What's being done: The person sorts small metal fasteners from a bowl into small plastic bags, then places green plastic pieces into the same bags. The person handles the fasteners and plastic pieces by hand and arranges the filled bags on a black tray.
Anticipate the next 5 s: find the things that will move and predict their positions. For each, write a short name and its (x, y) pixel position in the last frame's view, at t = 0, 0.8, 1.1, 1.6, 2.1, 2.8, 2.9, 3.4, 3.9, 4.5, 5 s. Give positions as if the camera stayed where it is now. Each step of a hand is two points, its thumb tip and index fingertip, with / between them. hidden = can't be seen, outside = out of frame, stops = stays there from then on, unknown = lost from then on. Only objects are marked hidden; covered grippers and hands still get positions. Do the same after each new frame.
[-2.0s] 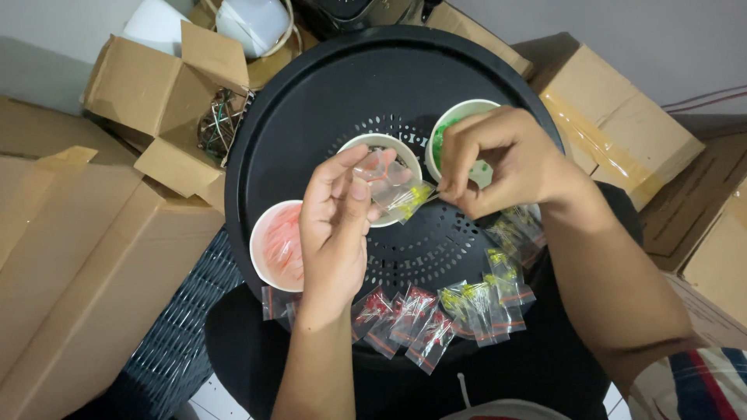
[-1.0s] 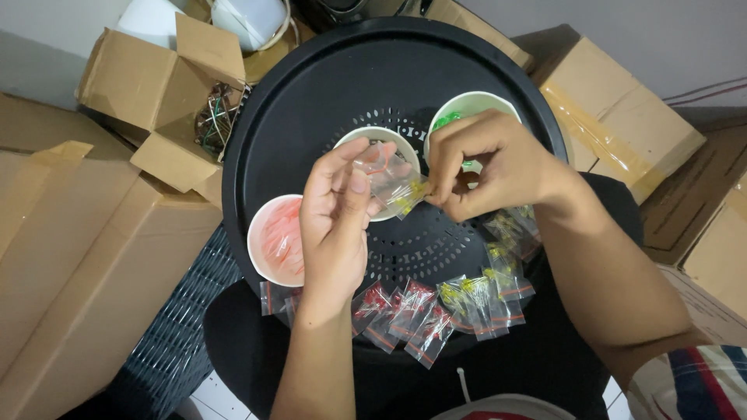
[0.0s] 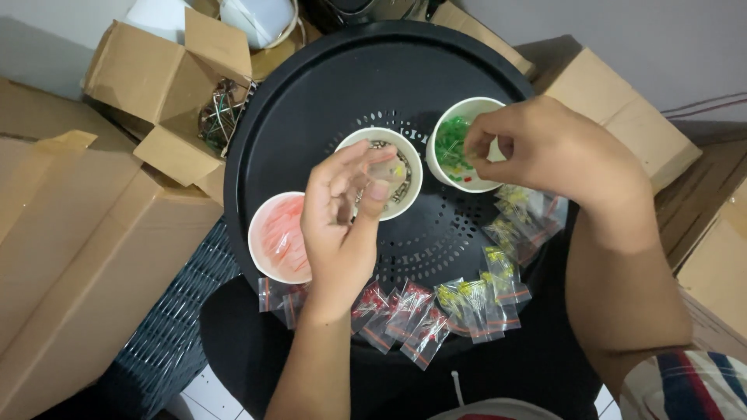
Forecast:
small zip bag filled with yellow LEDs: (385, 177) (395, 192) (397, 196) (414, 194) (414, 213) (372, 234) (371, 238) (348, 318) (336, 322) (354, 327) (354, 327)
left hand: (382, 184)/(365, 149) (399, 191)/(367, 162) (393, 192)/(362, 176) (419, 208)/(406, 180) (405, 207)/(406, 202) (373, 244)/(362, 212) (338, 230)/(341, 219) (310, 237)/(313, 221) (309, 239)/(310, 221) (301, 232)/(317, 227) (343, 226)/(354, 232)
right hand: (486, 170)/(486, 170) (430, 197)/(420, 172) (419, 219)/(408, 197) (428, 203)/(418, 176) (426, 199)/(419, 199) (396, 221)/(389, 203) (397, 237)/(387, 217) (362, 316)/(348, 319) (352, 323)/(340, 325) (367, 284)/(352, 284) (379, 218)/(368, 185)

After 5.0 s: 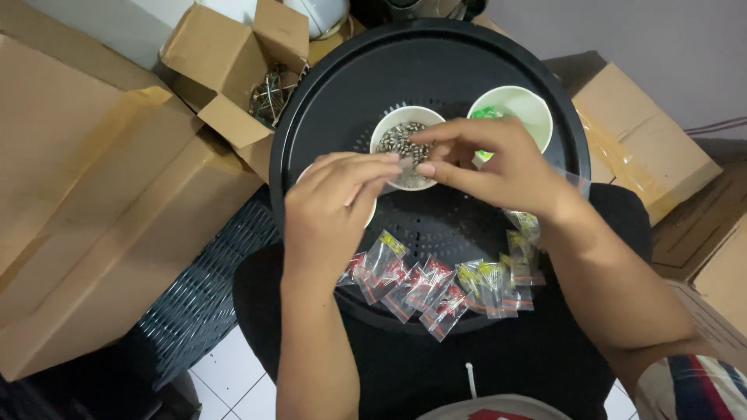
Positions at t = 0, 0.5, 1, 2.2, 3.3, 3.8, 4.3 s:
small clear zip bag with red seal: (405, 173) (434, 158) (434, 156) (432, 156) (443, 173) (441, 164) (435, 170)
left hand: (390, 169)/(401, 171) (423, 154)/(432, 138) (435, 157)/(433, 149) (442, 163)/(423, 160) (448, 172)/(434, 152) (448, 167)/(444, 146) (468, 178)/(447, 134)
right hand: (419, 172)/(412, 140) (446, 150)/(446, 143) (446, 149)/(449, 136) (438, 157)/(440, 150) (438, 157)/(443, 148) (443, 159)/(450, 153) (446, 163)/(454, 152)

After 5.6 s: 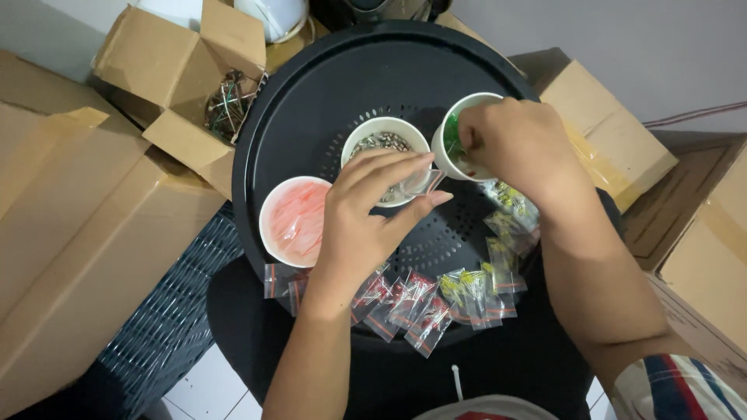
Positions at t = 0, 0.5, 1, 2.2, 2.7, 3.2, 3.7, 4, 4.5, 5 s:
left hand: (441, 193)/(431, 159) (441, 193)/(429, 156) (442, 190)/(431, 156) (447, 198)/(425, 156) (439, 186)/(415, 157) (440, 185)/(415, 152) (444, 192)/(422, 155) (451, 190)/(431, 152) stops
right hand: (483, 155)/(478, 155) (486, 132)/(479, 108) (486, 129)/(480, 114) (480, 110)/(476, 100) (439, 162)/(437, 150) (467, 118)/(464, 110) (468, 156)/(467, 159) (474, 164)/(466, 161) (481, 129)/(470, 105) (491, 106)/(483, 100)

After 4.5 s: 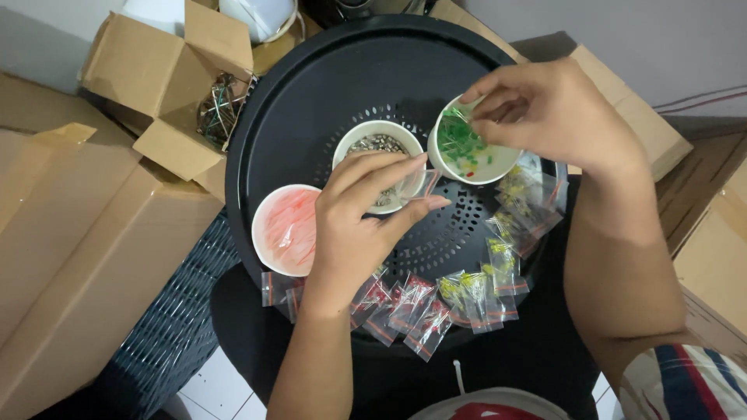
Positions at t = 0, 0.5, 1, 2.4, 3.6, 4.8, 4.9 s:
small clear zip bag with red seal: (417, 184) (415, 184) (419, 185) (418, 180) (418, 180) (393, 163) (387, 158)
left hand: (441, 198)/(423, 159) (438, 198)/(418, 159) (440, 199)/(419, 158) (440, 193)/(419, 157) (438, 193)/(420, 156) (407, 172)/(396, 130) (395, 167)/(388, 124)
right hand: (476, 129)/(464, 103) (486, 104)/(478, 98) (468, 132)/(474, 106) (464, 155)/(463, 158) (473, 136)/(458, 112) (473, 153)/(456, 130) (459, 133)/(453, 123)

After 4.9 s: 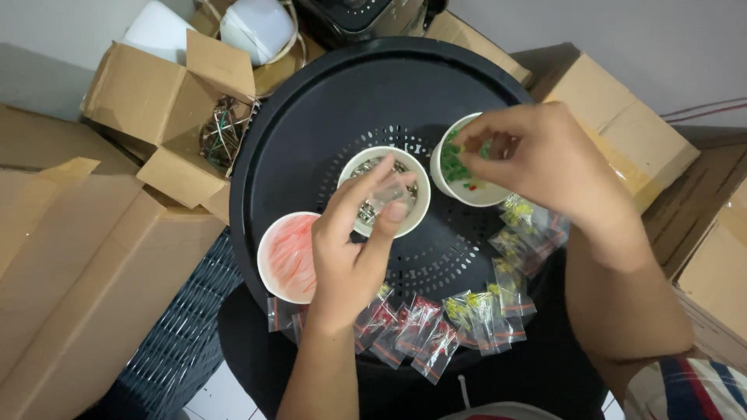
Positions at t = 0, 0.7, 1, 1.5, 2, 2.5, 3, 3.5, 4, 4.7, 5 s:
small clear zip bag with red seal: (391, 194) (418, 214) stops
yellow LED: hidden (449, 191) (424, 211) hidden hidden hidden hidden hidden hidden hidden hidden
yellow LED: hidden hidden hidden hidden hidden hidden hidden hidden hidden (459, 196) (429, 205)
left hand: (399, 203)/(391, 159) (444, 228)/(413, 192) (439, 225)/(411, 187) (436, 219)/(410, 185) (439, 223)/(413, 187) stops
right hand: (462, 160)/(456, 150) (442, 202)/(446, 182) (437, 221)/(429, 194) (484, 182)/(482, 182) (487, 174)/(487, 183) (490, 178)/(485, 181) (479, 184)/(479, 175) (473, 168)/(466, 135) (471, 167)/(454, 132) (469, 181)/(475, 168) (443, 195)/(438, 181)

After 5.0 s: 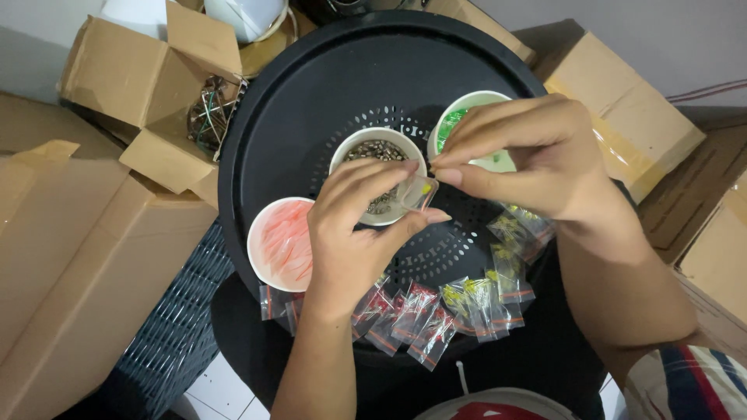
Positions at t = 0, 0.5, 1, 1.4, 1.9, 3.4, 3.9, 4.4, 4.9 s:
yellow LED: hidden hidden hidden hidden hidden hidden hidden (462, 132) (452, 175)
right hand: (441, 177)/(436, 162) (458, 141)/(458, 129) (502, 155)/(497, 166) (491, 164)/(483, 159) (496, 151)/(473, 126) (486, 155)/(479, 144) (467, 159)/(459, 163) (463, 148)/(469, 132) (458, 191)/(485, 170)

